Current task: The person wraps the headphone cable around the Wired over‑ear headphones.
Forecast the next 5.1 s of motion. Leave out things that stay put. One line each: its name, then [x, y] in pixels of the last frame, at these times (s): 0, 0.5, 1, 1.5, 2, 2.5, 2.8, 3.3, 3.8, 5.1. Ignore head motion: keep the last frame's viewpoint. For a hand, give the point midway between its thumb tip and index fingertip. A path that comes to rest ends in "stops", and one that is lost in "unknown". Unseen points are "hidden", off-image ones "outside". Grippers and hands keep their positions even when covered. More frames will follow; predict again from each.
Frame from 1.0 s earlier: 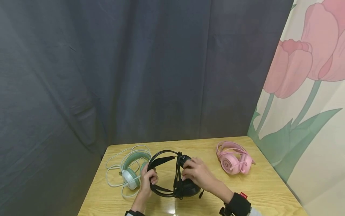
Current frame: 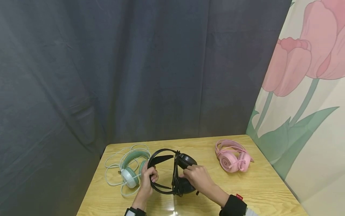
black over-ear headphones: [175, 173] [174, 174] [169, 171] [172, 173] [176, 168] [187, 156] stops
mint green over-ear headphones: [135, 168] [135, 168] [135, 168] [135, 168] [135, 168] [135, 168] [135, 168] [135, 168] [138, 166] [135, 160]
left hand: [158, 170] [158, 170] [152, 170] [153, 172] [155, 163] [163, 173] [160, 174] [155, 170] [135, 164] [130, 162]
right hand: [186, 176] [183, 181] [187, 180] [188, 183] [190, 179] [192, 163] [189, 162] [188, 161] [191, 173] [185, 181]

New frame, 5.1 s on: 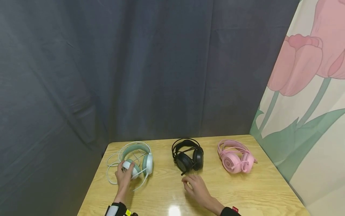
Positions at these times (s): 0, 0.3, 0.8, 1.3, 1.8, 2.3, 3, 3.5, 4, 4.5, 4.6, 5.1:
mint green over-ear headphones: [136, 160] [140, 151] [166, 149] [177, 154] [183, 170] [184, 176] [180, 176] [176, 168] [167, 162] [165, 165] [165, 166] [171, 174]
left hand: [132, 161] [138, 155] [165, 157] [161, 155] [162, 157] [170, 163] [165, 166] [155, 164] [149, 163] [150, 162] [150, 163] [153, 167]
right hand: [186, 182] [179, 169] [180, 155] [194, 154] [202, 161] [203, 164] [201, 165] unknown

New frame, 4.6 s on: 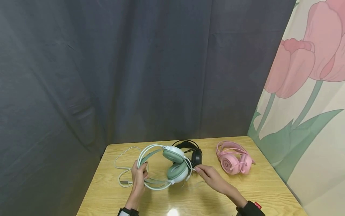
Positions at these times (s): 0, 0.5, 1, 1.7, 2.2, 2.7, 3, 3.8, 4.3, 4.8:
mint green over-ear headphones: [165, 167] [170, 175] [179, 183] [179, 188] [179, 180] [179, 166] [177, 164] [171, 160] [164, 161] [165, 169]
left hand: [150, 164] [153, 168] [162, 175] [164, 175] [161, 169] [159, 162] [157, 162] [152, 162] [149, 162] [150, 167]
right hand: [197, 172] [198, 168] [190, 172] [193, 162] unknown

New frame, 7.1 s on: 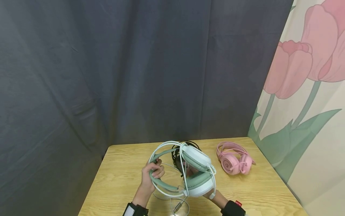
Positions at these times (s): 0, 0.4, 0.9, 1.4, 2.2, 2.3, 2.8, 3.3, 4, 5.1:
mint green over-ear headphones: [183, 169] [181, 165] [174, 158] [166, 158] [164, 160] [163, 161] [168, 164] [175, 174] [181, 185] [182, 184]
left hand: [162, 165] [160, 162] [154, 160] [148, 162] [150, 162] [150, 162] [155, 163] [160, 169] [167, 175] [164, 174]
right hand: [193, 167] [183, 174] [179, 178] [182, 182] [194, 177] [196, 176] [190, 171] [196, 170] [195, 168] [199, 161]

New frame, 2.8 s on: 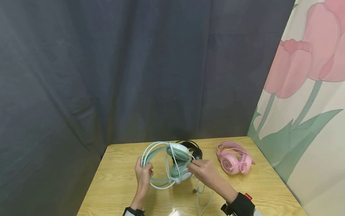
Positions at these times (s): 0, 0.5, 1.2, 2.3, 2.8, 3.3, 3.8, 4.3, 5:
mint green over-ear headphones: [168, 164] [174, 174] [180, 186] [182, 185] [182, 170] [182, 158] [175, 156] [170, 159] [161, 158]
left hand: [154, 163] [159, 169] [167, 176] [164, 175] [159, 167] [159, 158] [155, 158] [153, 161] [147, 163]
right hand: [190, 171] [196, 170] [195, 168] [199, 161] [200, 169] unknown

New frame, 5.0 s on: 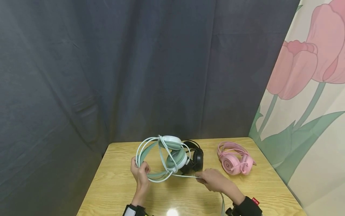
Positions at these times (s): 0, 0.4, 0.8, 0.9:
right hand: [201, 181] [201, 172] [201, 167] [201, 166]

